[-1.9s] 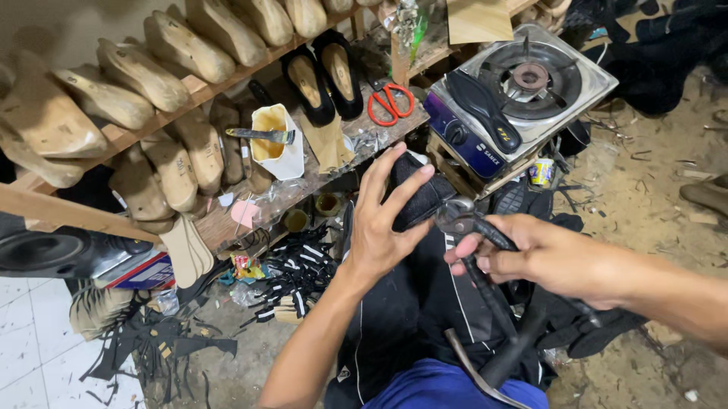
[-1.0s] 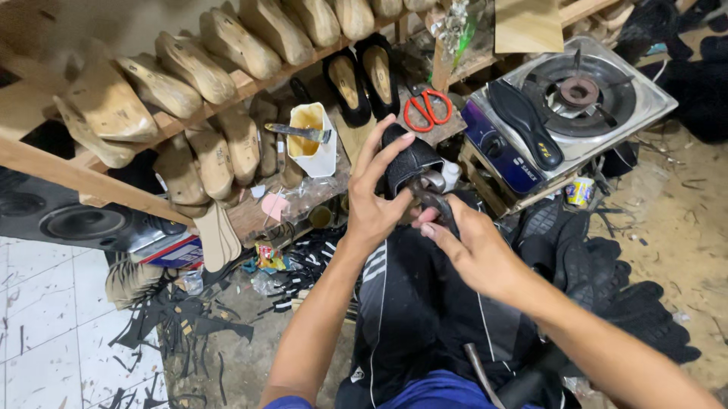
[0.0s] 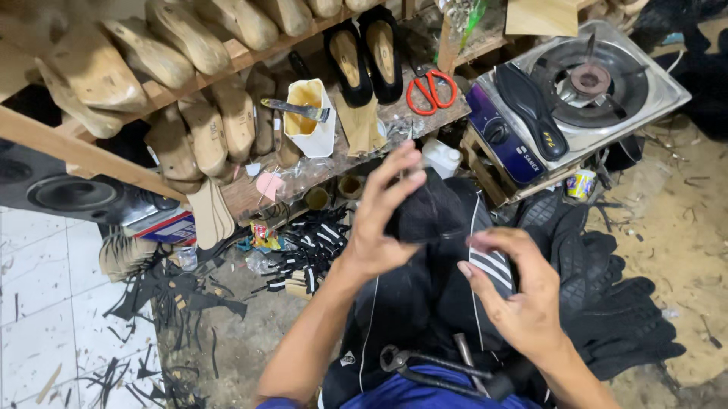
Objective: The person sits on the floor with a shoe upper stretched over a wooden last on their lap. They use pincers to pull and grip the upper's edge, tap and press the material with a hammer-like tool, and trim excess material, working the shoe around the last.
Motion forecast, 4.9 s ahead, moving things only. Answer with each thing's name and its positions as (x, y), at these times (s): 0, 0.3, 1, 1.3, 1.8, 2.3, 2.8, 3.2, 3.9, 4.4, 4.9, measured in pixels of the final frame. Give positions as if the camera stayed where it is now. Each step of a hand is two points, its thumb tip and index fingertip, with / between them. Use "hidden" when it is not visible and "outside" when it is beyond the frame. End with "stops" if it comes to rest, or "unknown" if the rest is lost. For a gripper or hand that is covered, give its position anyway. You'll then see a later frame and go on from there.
black shoe upper on wooden last: (432, 211) (425, 245) (426, 256) (430, 262) (424, 275) (422, 280) (422, 282) (413, 227) (430, 194) (441, 184) (443, 191)
metal pincers with black handles: (427, 366) (427, 366) (427, 366) (427, 366) (427, 366) (427, 366) (427, 366) (427, 366) (469, 258) (472, 233) (471, 230)
left hand: (438, 230)/(419, 176) (437, 266)/(403, 198) (423, 284)/(421, 214) (445, 266)/(442, 207) (433, 246)/(433, 210) (424, 250)/(426, 211) (422, 252)/(430, 215) (389, 197)/(368, 166) (417, 217)/(409, 182) (430, 200)/(429, 171) (432, 219)/(435, 175)
right hand: (462, 270)/(470, 243) (460, 272)/(458, 238) (462, 284)/(453, 254) (465, 249)/(461, 222) (445, 233)/(442, 209) (429, 239)/(424, 226) (436, 242)/(429, 230) (425, 325)/(426, 315) (453, 263)/(459, 255) (465, 250)/(443, 229) (454, 236)/(462, 240)

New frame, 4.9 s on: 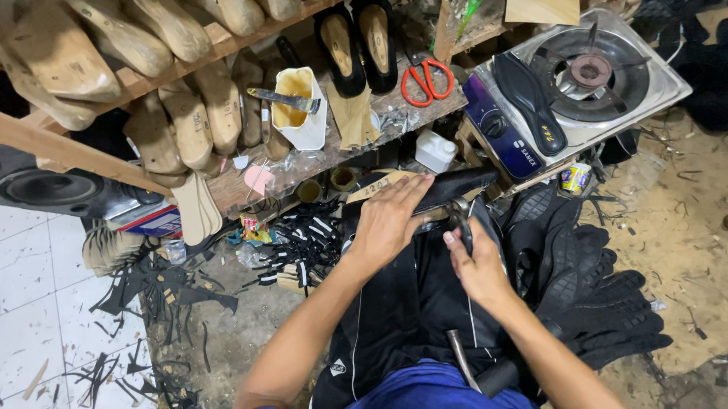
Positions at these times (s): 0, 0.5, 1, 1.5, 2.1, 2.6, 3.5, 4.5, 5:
black shoe upper on wooden last: (436, 191) (415, 208) (416, 209) (427, 211) (428, 207) (430, 204) (442, 193) (443, 195) (433, 215)
metal pincers with black handles: (464, 231) (432, 262) (417, 257) (418, 253) (432, 243) (445, 234) (462, 218) (426, 353) (426, 353)
curved-head hammer with black handle: (494, 378) (494, 378) (494, 378) (494, 378) (494, 378) (494, 378) (494, 378) (489, 384) (570, 346)
left hand: (424, 220)/(428, 174) (384, 244)/(388, 209) (382, 247)/(388, 211) (402, 235)/(404, 200) (408, 232)/(415, 189) (418, 229)/(423, 186) (435, 209)/(432, 173) (464, 202)/(441, 183) (423, 246)/(429, 191)
right hand: (447, 236)/(454, 241) (423, 277)/(424, 264) (410, 274)/(425, 267) (430, 277)/(432, 263) (456, 278)/(450, 258) (463, 257)/(463, 247) (482, 251)/(481, 233) (502, 380)/(488, 347) (605, 380)/(594, 350)

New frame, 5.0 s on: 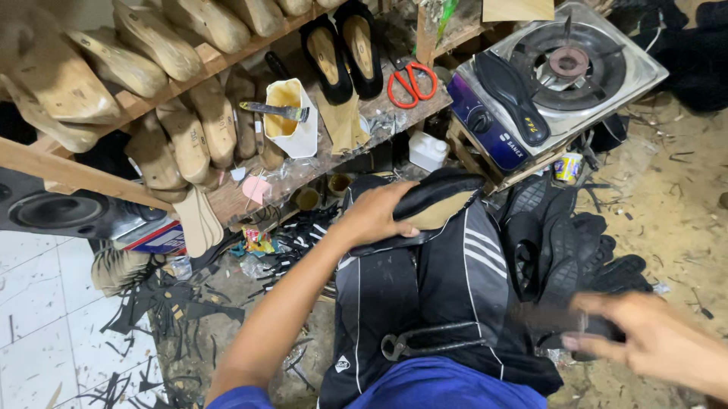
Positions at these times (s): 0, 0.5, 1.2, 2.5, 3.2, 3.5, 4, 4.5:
black shoe upper on wooden last: (421, 207) (419, 202) (403, 197) (394, 200) (403, 217) (384, 205) (425, 190) (407, 194)
metal pincers with black handles: (430, 341) (430, 341) (430, 341) (430, 341) (430, 341) (430, 341) (415, 314) (432, 244)
curved-head hammer with black handle: (563, 324) (502, 208) (452, 221) (455, 210) (502, 359) (489, 368) (499, 370) (499, 370)
left hand: (414, 236)/(416, 185) (417, 221)/(415, 180) (385, 219)/(371, 181) (362, 212)/(352, 184) (371, 253)/(358, 217) (397, 235)/(376, 168) (420, 210)/(419, 178) (392, 221)/(391, 198)
right hand: (593, 350)/(582, 323) (468, 227)/(470, 214) (435, 232)/(439, 208) (435, 224)/(440, 203) (505, 334)/(508, 325) (463, 320)/(468, 313) (414, 322)/(419, 311) (422, 262)/(415, 247)

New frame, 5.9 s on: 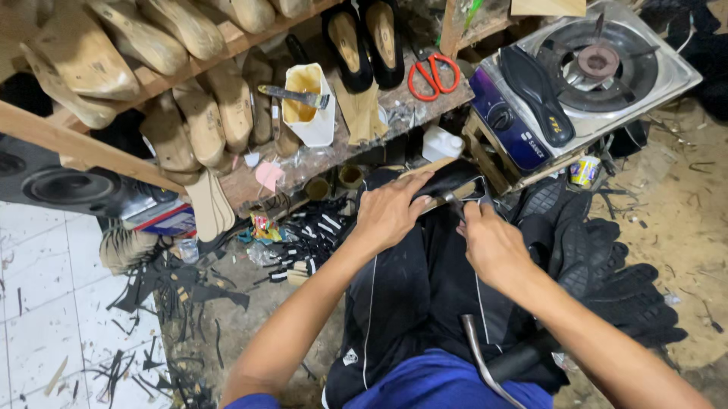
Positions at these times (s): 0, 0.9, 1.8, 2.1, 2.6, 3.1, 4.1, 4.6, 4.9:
black shoe upper on wooden last: (435, 185) (447, 180) (414, 192) (414, 196) (420, 198) (423, 198) (436, 189) stops
metal pincers with black handles: (461, 209) (464, 204) (413, 243) (419, 252) (410, 245) (411, 244) (430, 235) (438, 230) (441, 231)
left hand: (429, 200)/(429, 173) (445, 205)/(454, 158) (384, 242)/(384, 201) (386, 247)/(387, 207) (386, 248)/(390, 208) (387, 228)/(390, 197) (409, 220)/(408, 185) (416, 213)/(414, 180) (421, 210)/(418, 178)
right hand: (467, 233)/(473, 218) (461, 214)/(469, 211) (404, 255)/(417, 247) (406, 265)/(414, 259) (422, 269)/(427, 254) (431, 263)/(429, 252) (436, 253)/(445, 244) stops

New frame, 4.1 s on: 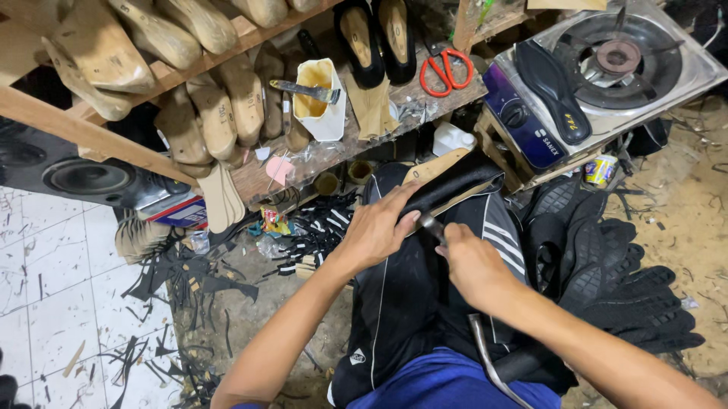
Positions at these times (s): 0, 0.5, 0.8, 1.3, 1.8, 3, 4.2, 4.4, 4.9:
black shoe upper on wooden last: (444, 185) (446, 179) (447, 182) (453, 179) (460, 184) (451, 197) (445, 207) stops
metal pincers with black handles: (437, 232) (445, 226) (447, 228) (479, 224) (507, 197) (441, 341) stops
curved-head hammer with black handle: (511, 367) (511, 367) (511, 367) (511, 367) (511, 367) (517, 367) (569, 232) (522, 222) (488, 234)
left hand: (416, 215)/(416, 181) (424, 209)/(422, 176) (428, 206)/(426, 174) (440, 194)/(441, 166) (463, 189)/(480, 151) (424, 238)/(415, 191) (416, 239)/(415, 198) stops
right hand: (443, 249)/(452, 241) (442, 247)/(455, 241) (441, 246)/(452, 244) (476, 241)/(492, 237) (506, 216)/(516, 209) (552, 366)/(524, 329) (525, 224)/(535, 204) (505, 238)/(510, 219) (487, 251)/(492, 241)

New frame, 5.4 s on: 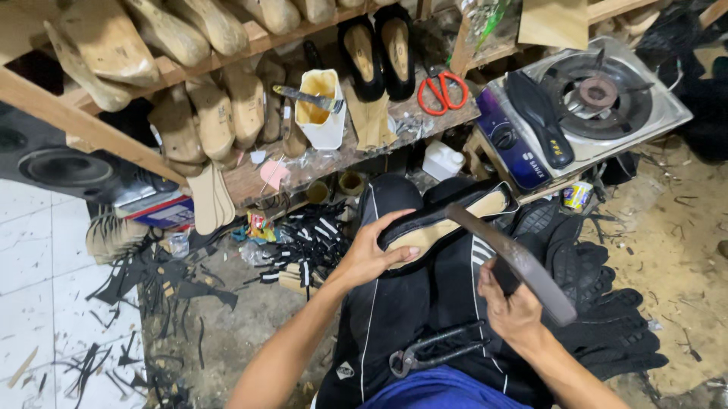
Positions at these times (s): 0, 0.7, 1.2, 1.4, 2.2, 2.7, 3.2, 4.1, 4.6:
black shoe upper on wooden last: (444, 225) (444, 219) (444, 216) (443, 215) (457, 220) (422, 220) (409, 213) (428, 246) (419, 232)
curved-head hammer with black handle: (512, 264) (424, 271) (455, 283) (441, 255) (507, 363) stops
left hand: (416, 252)/(413, 212) (407, 258)/(411, 215) (415, 255)/(408, 214) (414, 251)/(408, 212) (390, 241)/(409, 223) (369, 216)/(403, 200) (358, 206)/(439, 212) (401, 264)/(360, 233) (443, 242)/(384, 157)
right hand: (476, 264)/(483, 251) (431, 287)/(443, 270) (440, 282)/(447, 271) (440, 275)/(452, 270) (520, 302)/(527, 294) (447, 278)/(459, 250) (425, 319)/(440, 278) (451, 289)/(463, 251) (438, 290)/(454, 220)

